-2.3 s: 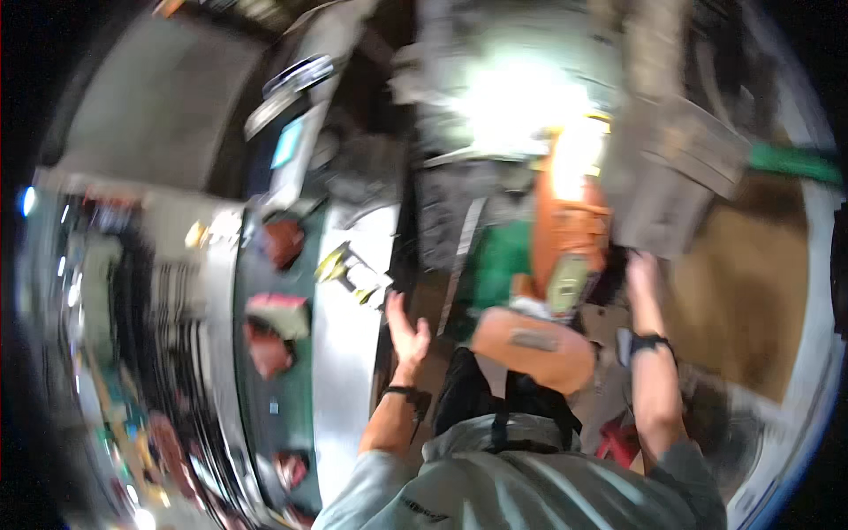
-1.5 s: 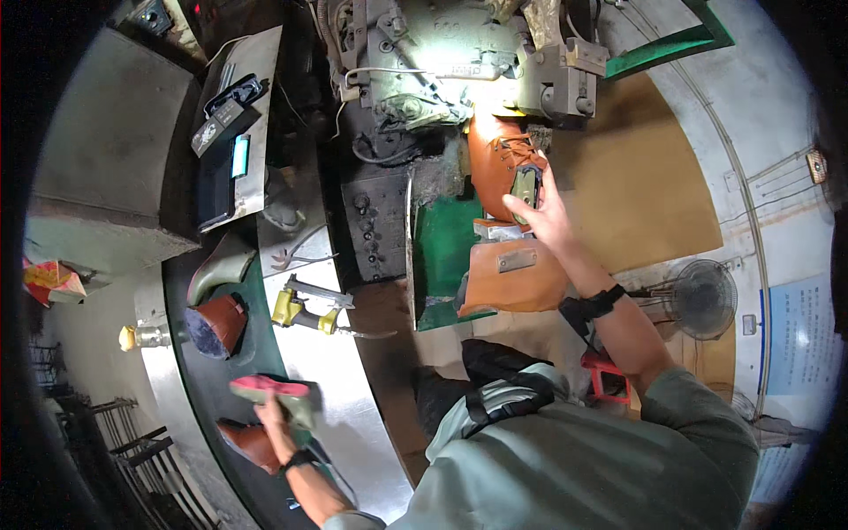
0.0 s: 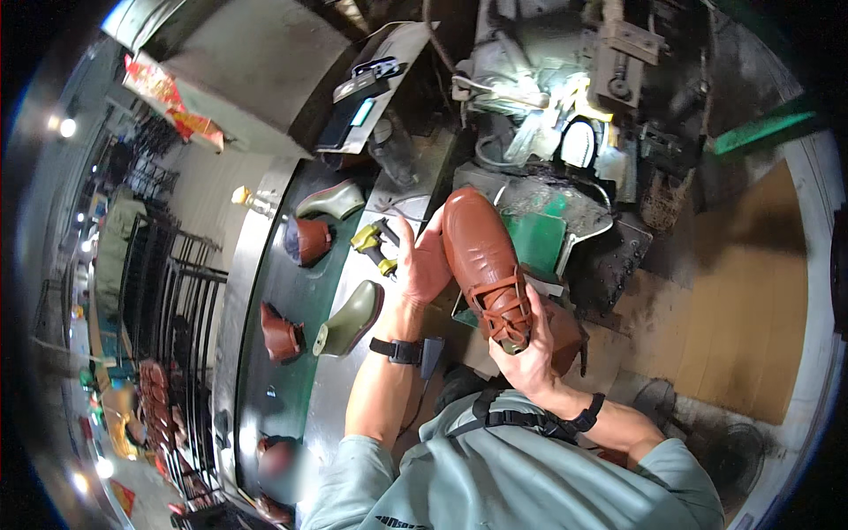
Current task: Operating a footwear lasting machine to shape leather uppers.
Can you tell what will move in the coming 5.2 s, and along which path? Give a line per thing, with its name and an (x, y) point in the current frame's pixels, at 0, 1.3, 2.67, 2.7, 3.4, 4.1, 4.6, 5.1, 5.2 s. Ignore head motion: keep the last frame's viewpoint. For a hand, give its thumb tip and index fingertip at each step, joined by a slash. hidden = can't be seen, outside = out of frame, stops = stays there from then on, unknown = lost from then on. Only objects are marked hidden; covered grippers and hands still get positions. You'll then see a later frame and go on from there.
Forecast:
brown leather shoe on a green last: (486, 269) (304, 403) (282, 474) stops
brown leather shoe upper: (280, 331) (280, 331) (522, 286) (519, 285) (557, 221) (565, 181) (565, 190) stops
green plastic shoe last: (350, 319) (370, 318) (463, 299) (460, 300) (521, 277) (554, 226) (549, 248) stops
left hand: (393, 215)/(462, 199) (314, 381)/(309, 381) (443, 278)/(468, 276) (443, 280)/(467, 278) (547, 193)/(552, 200) (550, 150)/(569, 156) (537, 176)/(547, 183) stops
right hand: (496, 336)/(528, 285) (400, 303)/(410, 278) (590, 249)/(579, 253) (591, 249)/(582, 255) (610, 182)/(605, 189) (599, 177)/(585, 177) (593, 192)/(586, 195) (598, 194)/(585, 197) (592, 189)/(580, 192)

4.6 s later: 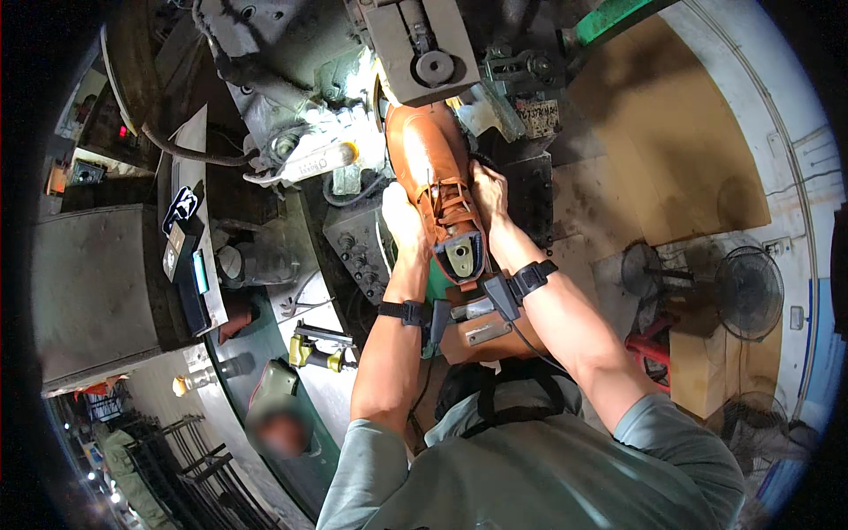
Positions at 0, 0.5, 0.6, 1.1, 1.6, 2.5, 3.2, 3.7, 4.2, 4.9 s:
brown leather shoe upper: (436, 183) (440, 187) (434, 187) (438, 186) (438, 187) (453, 194) (414, 254) (395, 275) (404, 268) (392, 397)
green plastic shoe last: (460, 256) (463, 258) (457, 260) (462, 261) (461, 265) (466, 243) (299, 423) (330, 440) (343, 438) (343, 438)
left hand: (399, 186)/(413, 187) (402, 187)/(413, 185) (397, 189)/(408, 186) (397, 207)/(428, 202) (402, 218)/(433, 208) (407, 301)/(407, 297) (287, 404)/(305, 432) (346, 419)/(327, 408) (400, 374)/(369, 366) (295, 405)/(322, 367)
right hand: (466, 164)/(459, 168) (472, 162)/(459, 173) (463, 164)/(452, 173) (485, 180)/(459, 184) (479, 192)/(454, 192) (451, 258)/(489, 195) (472, 203)/(516, 161) (455, 199)/(504, 159) (442, 211)/(486, 164) (437, 359)/(420, 367)

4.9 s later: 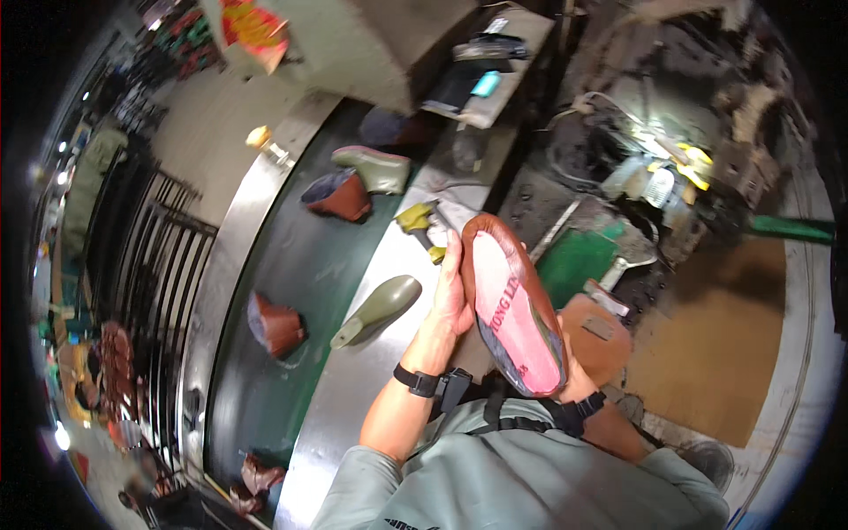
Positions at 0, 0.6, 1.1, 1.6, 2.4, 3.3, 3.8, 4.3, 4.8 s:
brown leather shoe upper: (511, 307) (277, 416) stops
green plastic shoe last: (379, 310) (393, 309) (530, 290) (551, 323) (627, 292) (682, 235) (650, 266) (624, 268) (633, 274)
brown leather shoe upper: (276, 325) (277, 323) (436, 305) (581, 308) (622, 251) (653, 209) (632, 222) (616, 220) (623, 231)
left hand: (452, 231)/(504, 232) (282, 344)/(271, 347) (351, 293)/(372, 293) (526, 283)/(548, 292) (631, 216)/(630, 214) (657, 185)/(665, 196) (623, 204)/(634, 210) (609, 199)/(611, 206) (610, 205)/(612, 212)
right hand: (553, 315)/(522, 313) (421, 281)/(425, 274) (535, 286)/(538, 277) (656, 288)/(643, 285) (686, 218)/(666, 218) (692, 225)/(678, 212) (659, 229)/(646, 222) (647, 233)/(634, 231) (652, 234)/(642, 234)

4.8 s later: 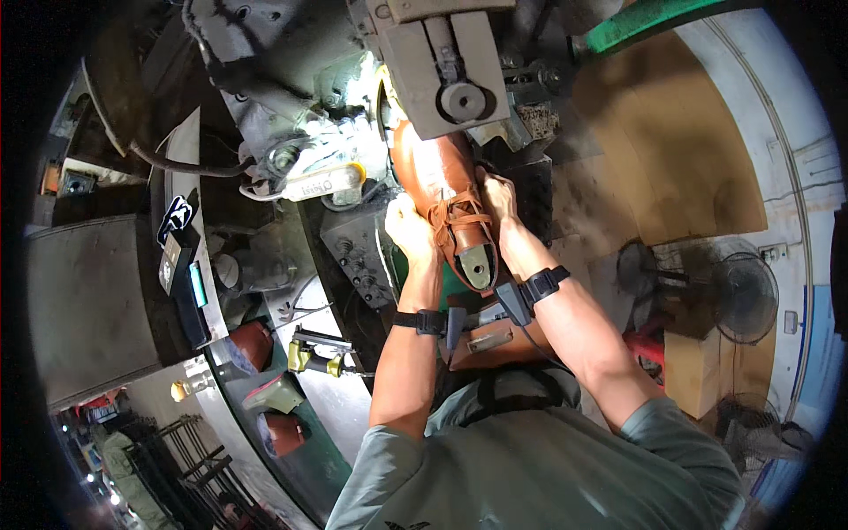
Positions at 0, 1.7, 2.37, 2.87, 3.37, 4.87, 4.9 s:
green plastic shoe last: (476, 266) (487, 289) (487, 289) (476, 267) (462, 278) hidden hidden
brown leather shoe upper: (445, 199) (458, 225) (458, 225) (452, 214) (438, 246) (439, 316) (435, 325)
brown leather shoe upper: (282, 432) (282, 432) (282, 432) (282, 432) (304, 470) (303, 446) (299, 455)
left hand: (407, 197)/(414, 202) (377, 306)/(350, 308) (367, 277)/(331, 274) (339, 411)/(315, 417) (291, 440)/(295, 437) (358, 419)/(328, 401) (366, 412)/(335, 389)
right hand: (475, 174)/(465, 182) (553, 229)/(557, 234) (548, 200)/(559, 202) (504, 214)/(505, 179) (456, 246)/(495, 193) (492, 310)/(475, 297) (490, 320)/(470, 311)

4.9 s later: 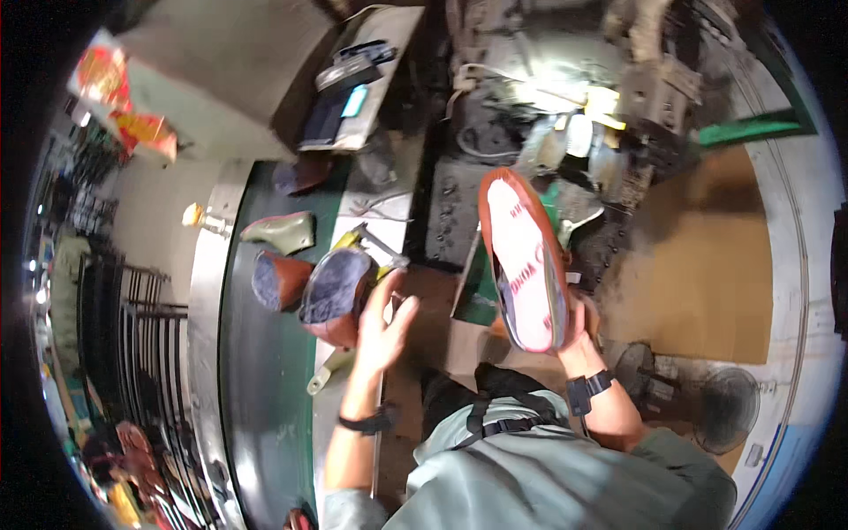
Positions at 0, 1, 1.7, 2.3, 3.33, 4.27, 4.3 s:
brown leather shoe upper: (525, 261) hidden (303, 451) stops
brown leather shoe upper: (337, 294) (340, 296) (514, 299) (548, 283) (567, 174) (551, 181) (549, 180)
green plastic shoe last: (327, 371) (349, 363) (427, 346) (541, 313) (591, 204) (562, 227) (560, 227)
left hand: (419, 304)/(396, 272) (334, 323)/(321, 317) (450, 266)/(474, 266) (486, 273)/(497, 281) (554, 149)/(564, 153) (527, 163)/(533, 171) (526, 163)/(531, 171)
right hand: (557, 291)/(538, 282) (372, 331)/(386, 326) (606, 258)/(581, 251) (603, 216)/(600, 242) (601, 163)/(583, 166) (580, 184)/(566, 189) (578, 183)/(565, 188)

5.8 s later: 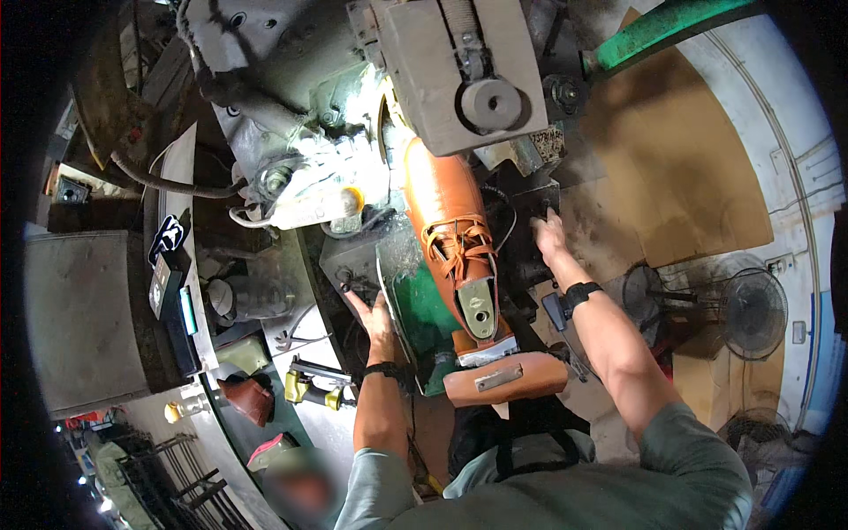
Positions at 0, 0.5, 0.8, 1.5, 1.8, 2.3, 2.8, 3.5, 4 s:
brown leather shoe upper: (450, 232) (450, 232) (440, 225) (456, 261) (458, 317) (389, 493) (415, 525) outside outside
green plastic shoe last: (477, 307) (477, 307) (472, 300) (506, 342) (516, 408) (455, 481) (456, 508) hidden hidden
brown leather shoe upper: (305, 489) (305, 489) (305, 489) (305, 489) (305, 489) (305, 489) (305, 489) (315, 522) (333, 494)
green plastic shoe last: (276, 453) (276, 453) (276, 453) (276, 453) (276, 453) (276, 453) (276, 453) (269, 487) (306, 379)
left hand: (387, 299)/(345, 288) (368, 294)/(351, 284) (395, 222)/(416, 213) (414, 261)/(408, 246) (441, 346)/(398, 321) (380, 511)/(381, 501) outside (327, 523)/(319, 529) (340, 517)/(341, 498)
right hand: (531, 220)/(545, 205) (507, 221)/(510, 208) (478, 193)/(451, 203) (515, 236)/(484, 242) (503, 251)/(469, 255) (378, 463)/(384, 464) (404, 509)/(405, 497) (276, 476)/(250, 473) (305, 425)/(289, 429)

